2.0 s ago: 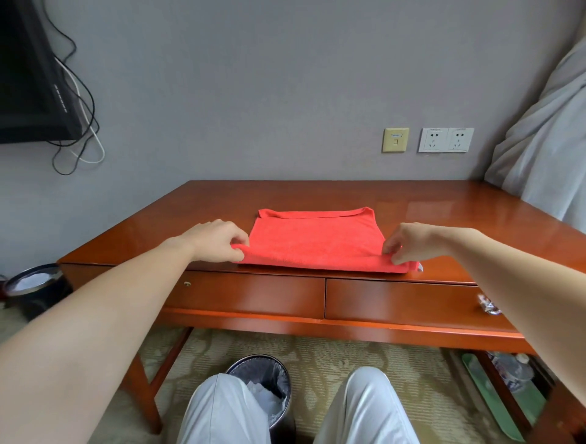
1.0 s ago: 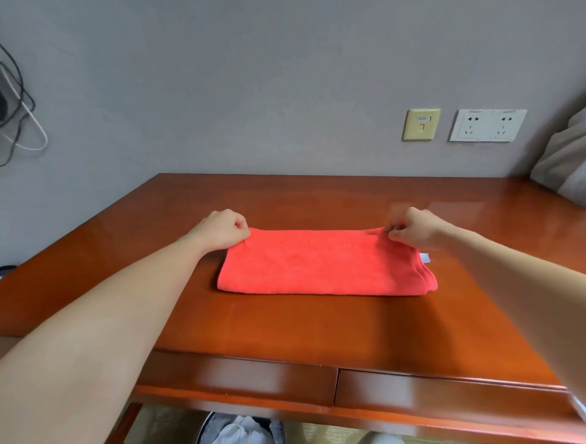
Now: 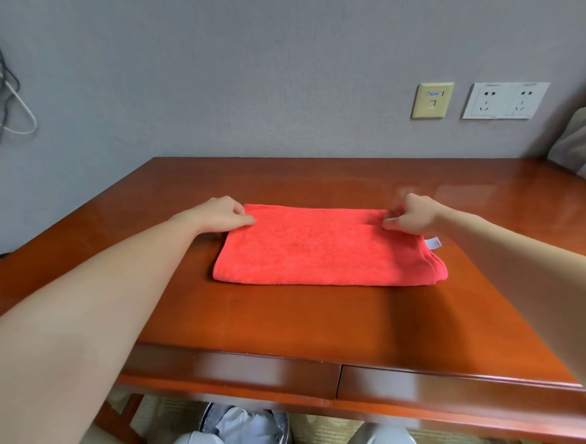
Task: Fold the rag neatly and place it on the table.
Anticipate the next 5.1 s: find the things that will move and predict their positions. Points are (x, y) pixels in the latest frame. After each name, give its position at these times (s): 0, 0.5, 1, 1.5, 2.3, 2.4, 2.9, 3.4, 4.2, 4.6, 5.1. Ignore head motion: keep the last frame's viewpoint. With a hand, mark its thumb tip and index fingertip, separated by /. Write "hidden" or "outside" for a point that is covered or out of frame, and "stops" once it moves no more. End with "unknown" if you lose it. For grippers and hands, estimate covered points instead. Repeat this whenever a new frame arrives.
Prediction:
red rag: (325, 246) (324, 229) (319, 226) (335, 235) (341, 236) (343, 235) (336, 242) (339, 241) (376, 227) (388, 232) (399, 239)
left hand: (256, 221)/(247, 232) (250, 193)/(256, 195) (271, 200)/(268, 191) (279, 256)/(280, 212) (324, 229)/(321, 211) (322, 231)/(317, 211) (289, 239)/(285, 230) (269, 227)/(259, 233) (369, 178)/(365, 187) (373, 204)/(385, 196) (391, 213)/(402, 189)
right hand: (382, 224)/(387, 231) (385, 193)/(388, 196) (365, 202)/(364, 191) (375, 233)/(365, 212) (350, 232)/(352, 212) (360, 231)/(364, 211) (335, 248)/(322, 230) (275, 258)/(268, 240) (403, 229)/(400, 224) (422, 212)/(437, 218) (437, 223)/(446, 245)

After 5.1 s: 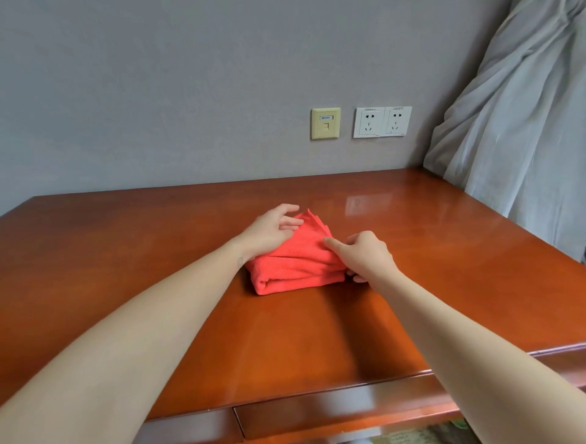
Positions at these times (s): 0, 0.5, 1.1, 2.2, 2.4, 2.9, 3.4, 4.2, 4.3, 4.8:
red rag: (299, 256) (301, 250) (297, 255) (315, 215) (315, 218) (330, 246) (336, 275) (439, 273) (458, 271) (507, 272)
left hand: (290, 232)/(298, 208) (294, 261)/(274, 221) (280, 251)/(267, 229) (306, 203)/(304, 188) (307, 207)/(305, 192) (333, 255)/(325, 231) (356, 304)/(342, 271) (488, 287)/(472, 258) (508, 283)/(492, 255) (566, 280)/(544, 250)
right hand: (326, 238)/(337, 257) (337, 245)/(345, 260) (308, 221)/(299, 209) (323, 198)/(320, 187) (325, 202)/(322, 192) (354, 245)/(346, 227) (381, 294)/(369, 266) (526, 288)/(506, 262) (546, 285)/(527, 260) outside/(580, 260)

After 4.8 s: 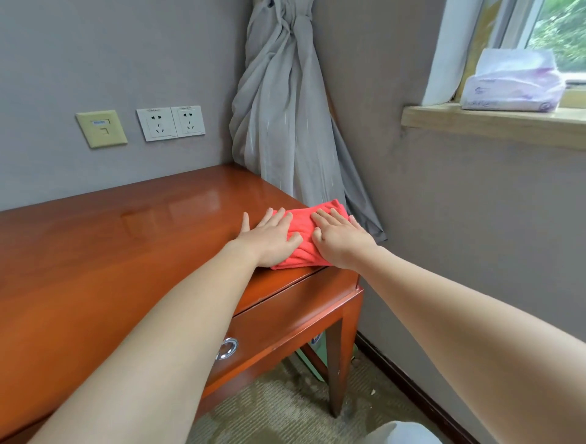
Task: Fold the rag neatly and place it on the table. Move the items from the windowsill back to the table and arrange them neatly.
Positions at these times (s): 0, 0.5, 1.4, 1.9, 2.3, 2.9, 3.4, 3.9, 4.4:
red rag: (307, 236) (325, 236) (317, 283) stops
purple and white tissue pack: (513, 82) (513, 82) (514, 78) (480, 86) (359, 101) (210, 144) (194, 167) (194, 181) (195, 181)
left hand: (296, 231)/(289, 211) (335, 233)/(326, 204) (478, 89)/(459, 80) (453, 91)/(441, 87) (330, 99)/(326, 102) (176, 135)/(177, 135) (170, 158)/(171, 158) (172, 167)/(171, 167) (172, 162)/(156, 170)
right hand: (316, 226)/(313, 212) (400, 238)/(394, 226) (549, 96)/(559, 99) (529, 87)/(516, 91) (399, 89)/(390, 87) (228, 125)/(225, 134) (209, 146)/(211, 147) (208, 162)/(212, 163) (208, 153)/(213, 155)

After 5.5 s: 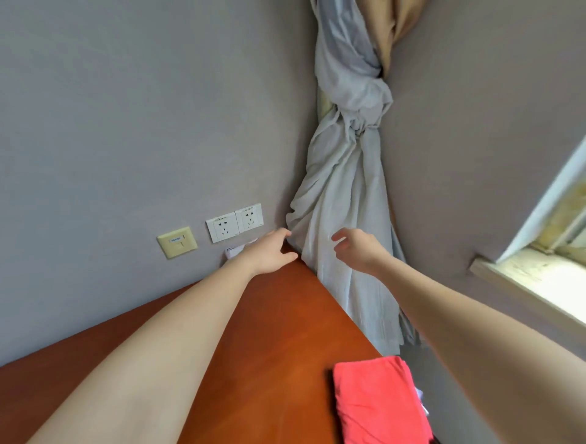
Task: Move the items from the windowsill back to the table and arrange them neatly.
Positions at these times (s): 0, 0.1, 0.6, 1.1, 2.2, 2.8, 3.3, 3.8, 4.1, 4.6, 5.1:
white mug: outside outside outside outside (573, 284) (343, 280) (232, 278) (219, 270) (220, 264) (217, 262) (214, 259)
left hand: (296, 253)/(289, 232) (316, 256)/(310, 232) (482, 286)/(478, 255) outside outside/(571, 264) (356, 286)/(336, 265) (231, 278)/(219, 265) (211, 268)/(204, 261) (210, 262)/(204, 256) (209, 271)/(202, 262) (259, 254)/(255, 239)
right hand: (343, 248)/(333, 236) (365, 254)/(357, 241) (584, 315)/(565, 292) outside outside (363, 278)/(356, 261) (243, 272)/(238, 259) (224, 261)/(220, 253) (220, 253)/(220, 245) (224, 254)/(223, 247) (288, 245)/(280, 241)

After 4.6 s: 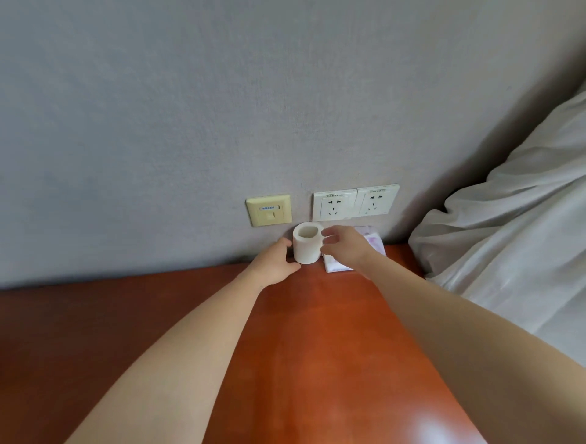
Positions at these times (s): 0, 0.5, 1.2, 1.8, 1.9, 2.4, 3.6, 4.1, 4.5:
left hand: (299, 264)/(292, 245) (390, 291)/(386, 257) outside unknown
right hand: (325, 251)/(324, 235) (449, 300)/(430, 279) outside unknown

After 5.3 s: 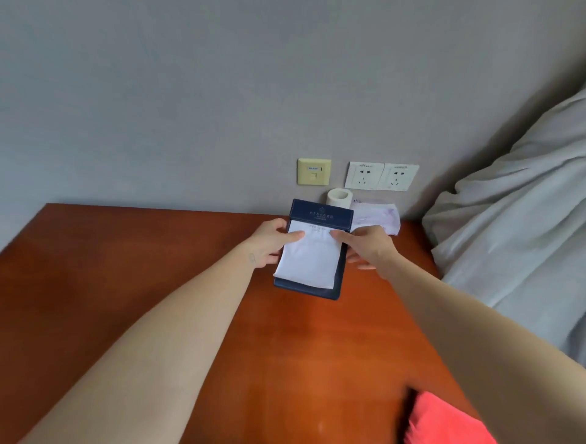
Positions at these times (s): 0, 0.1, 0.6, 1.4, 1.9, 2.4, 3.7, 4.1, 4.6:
dark blue notepad holder with white paper: (313, 249) (305, 245) (291, 231) (303, 227) (305, 231) (305, 231) hidden hidden hidden
left hand: (304, 234)/(297, 229) (295, 230)/(289, 228) (282, 221)/(280, 221) (293, 230)/(290, 219) (318, 237)/(321, 216) (508, 313)/(512, 282) unknown
right hand: (335, 229)/(342, 240) (324, 228)/(331, 236) (307, 225)/(313, 231) (321, 232)/(324, 229) (355, 244)/(350, 234) (584, 353)/(561, 322) unknown

